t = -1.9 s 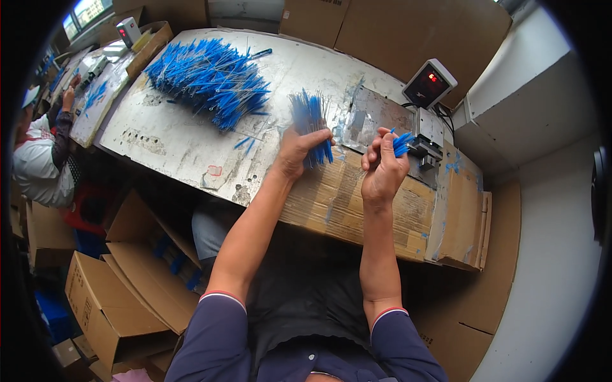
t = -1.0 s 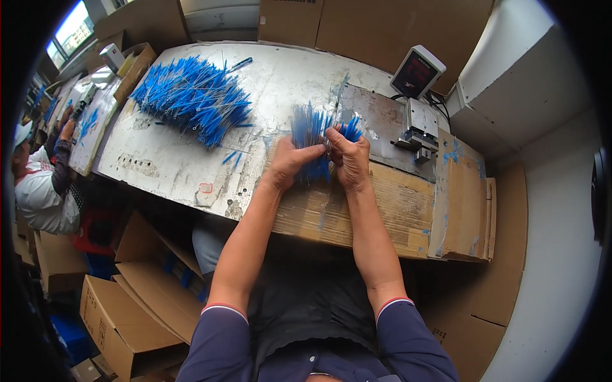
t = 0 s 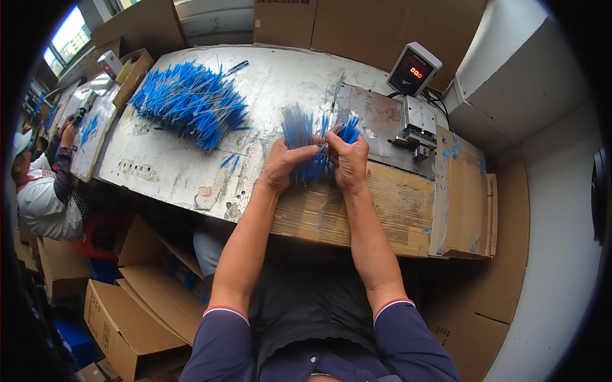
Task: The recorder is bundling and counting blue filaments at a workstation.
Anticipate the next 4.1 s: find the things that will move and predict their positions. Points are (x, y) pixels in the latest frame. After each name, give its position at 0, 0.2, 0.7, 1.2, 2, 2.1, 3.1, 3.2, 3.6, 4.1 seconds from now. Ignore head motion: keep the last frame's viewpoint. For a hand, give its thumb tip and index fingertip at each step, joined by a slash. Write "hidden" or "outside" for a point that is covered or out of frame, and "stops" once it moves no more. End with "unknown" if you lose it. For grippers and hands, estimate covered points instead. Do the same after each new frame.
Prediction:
bundle of blue and clear filaments: (305, 145) (303, 145) (301, 145) (303, 147) (296, 144) (297, 144) (283, 145) (268, 144) (272, 137) (288, 136)
bundle of blue-tipped filaments: (344, 139) (345, 140) (344, 141) (337, 144) (337, 143) (339, 142) (344, 145) (356, 144) (337, 153) (324, 164)
left hand: (315, 150)/(316, 140) (315, 150)/(316, 140) (313, 148)/(315, 140) (315, 150)/(318, 134) (308, 144)/(308, 138) (309, 144)/(308, 137) (294, 140)/(292, 132) (275, 135)/(274, 129) (286, 133)/(283, 128) (311, 144)/(305, 137)
right hand: (328, 131)/(333, 129) (327, 132)/(334, 130) (326, 134)/(333, 123) (318, 140)/(318, 135) (320, 137)/(323, 133) (323, 136)/(327, 133) (339, 128)/(344, 132) (357, 125)/(362, 131) (326, 144)/(327, 136) (311, 162)/(311, 154)

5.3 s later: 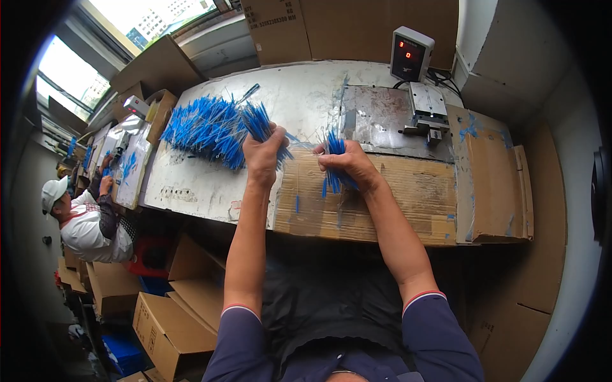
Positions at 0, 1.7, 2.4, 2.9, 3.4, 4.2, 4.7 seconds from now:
bundle of blue and clear filaments: (264, 134) (282, 174) (311, 169) (296, 176) (303, 181) (298, 164) (305, 163)
bundle of blue-tipped filaments: (335, 162) (336, 158) (340, 149) (347, 142) (331, 177) (368, 151) (350, 150)
left hand: (282, 130)/(276, 127) (296, 180)/(291, 178) (329, 171)/(322, 166) (315, 174)/(313, 173) (320, 182)/(318, 178) (311, 157)/(308, 154) (315, 159)/(314, 154)
right hand: (320, 158)/(317, 151) (326, 145)/(331, 145) (323, 143)/(328, 143) (337, 140)/(336, 132) (337, 175)/(329, 169) (352, 155)/(352, 153) (337, 154)/(338, 154)

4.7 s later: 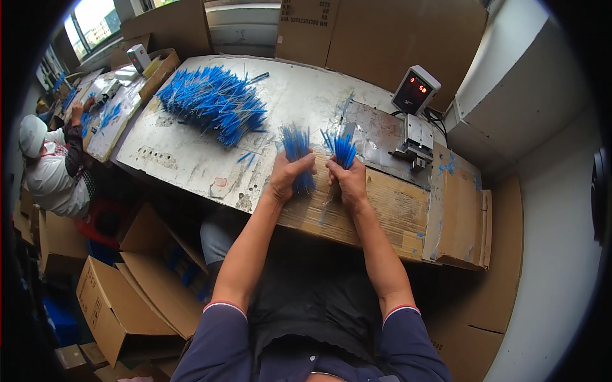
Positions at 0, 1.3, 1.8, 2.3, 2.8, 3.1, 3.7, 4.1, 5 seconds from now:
bundle of blue and clear filaments: (299, 159) (312, 150) (306, 155) (307, 153) (311, 154) (312, 155) (310, 154) (301, 151) (281, 148)
bundle of blue-tipped filaments: (343, 158) (339, 152) (341, 151) (344, 152) (341, 154) (344, 153) (344, 153) (360, 153) (362, 157)
left hand: (311, 157)/(309, 152) (330, 158)/(325, 152) (320, 156)/(319, 152) (322, 157)/(320, 152) (327, 163)/(327, 149) (327, 163)/(329, 151) (327, 159)/(328, 153) (316, 151)/(315, 149) (299, 140)/(298, 142)
right hand: (330, 158)/(332, 158) (323, 148)/(325, 146) (329, 149)/(332, 149) (330, 147)/(331, 147) (326, 152)/(328, 145) (329, 152)/(333, 146) (329, 149)/(331, 147) (348, 143)/(346, 144) (353, 143)/(354, 147)

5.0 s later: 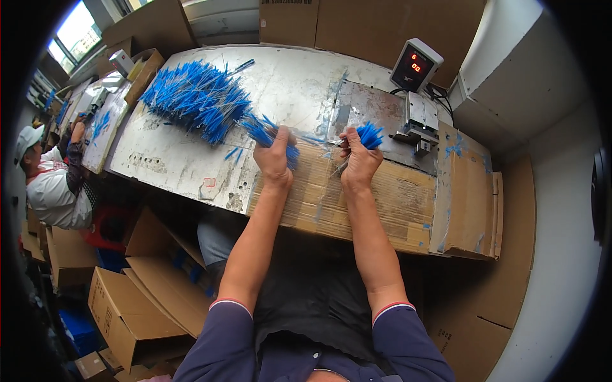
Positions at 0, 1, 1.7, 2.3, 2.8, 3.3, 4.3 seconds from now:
bundle of blue and clear filaments: (271, 139) (270, 138) (291, 135) (291, 135) (299, 143) (268, 127) (297, 153)
bundle of blue-tipped filaments: (361, 143) (362, 144) (360, 141) (324, 146) (346, 143) (353, 140) (353, 143)
left hand: (290, 129)/(289, 131) (285, 126)/(284, 129) (307, 135)/(304, 133) (308, 138)/(305, 133) (317, 148)/(313, 142) (284, 128)/(278, 123) (317, 153)/(314, 150)
right hand: (350, 128)/(351, 132) (350, 129)/(352, 133) (349, 129)/(346, 135) (313, 152)/(319, 141) (323, 156)/(327, 152) (328, 151)/(335, 147) (333, 138)/(336, 137)

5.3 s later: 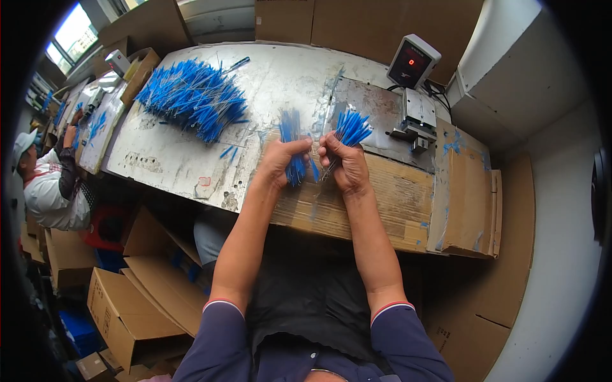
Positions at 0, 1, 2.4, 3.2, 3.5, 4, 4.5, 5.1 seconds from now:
bundle of blue and clear filaments: (293, 147) (296, 149) (313, 171) (306, 155) (287, 145) (288, 143) (282, 143) (294, 143)
bundle of blue-tipped filaments: (347, 138) (343, 138) (375, 144) (349, 135) (347, 136) (340, 136) (376, 137) (337, 139)
left hand: (310, 140)/(310, 140) (315, 144)/(317, 143) (327, 181)/(321, 180) (323, 164)/(322, 159) (301, 139)/(301, 134) (297, 132)/(297, 127) (296, 134)/(295, 129) (312, 143)/(312, 132)
right hand: (332, 134)/(328, 135) (322, 140)/(322, 139) (360, 130)/(358, 130) (335, 131)/(333, 129) (333, 134)/(331, 131) (314, 142)/(316, 133) (361, 127)/(361, 123) (318, 139)/(318, 138)

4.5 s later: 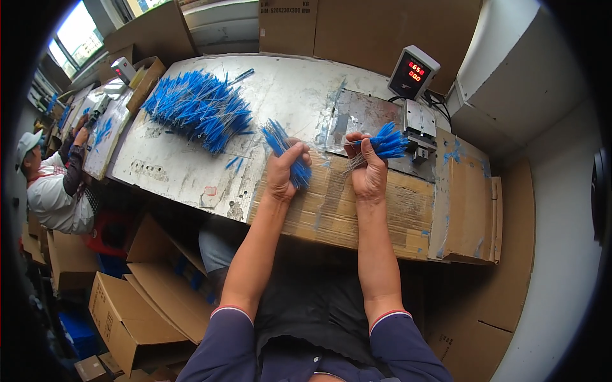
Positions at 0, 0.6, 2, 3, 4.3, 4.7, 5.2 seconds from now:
bundle of blue and clear filaments: (288, 155) (300, 154) (306, 159) (303, 158) (318, 153) (316, 154) (309, 154)
bundle of blue-tipped filaments: (379, 149) (341, 150) (355, 150) (341, 168) (352, 131) (397, 126) (385, 142)
left hand: (301, 145)/(300, 140) (317, 155)/(316, 143) (322, 159)/(320, 156) (319, 157)/(319, 152) (335, 164)/(332, 162) (335, 162)/(332, 161) (326, 155)/(328, 147)
right hand: (364, 139)/(365, 135) (323, 151)/(322, 149) (334, 144)/(336, 144) (344, 167)/(340, 158) (331, 132)/(334, 134) (373, 113)/(371, 117) (371, 131)/(367, 131)

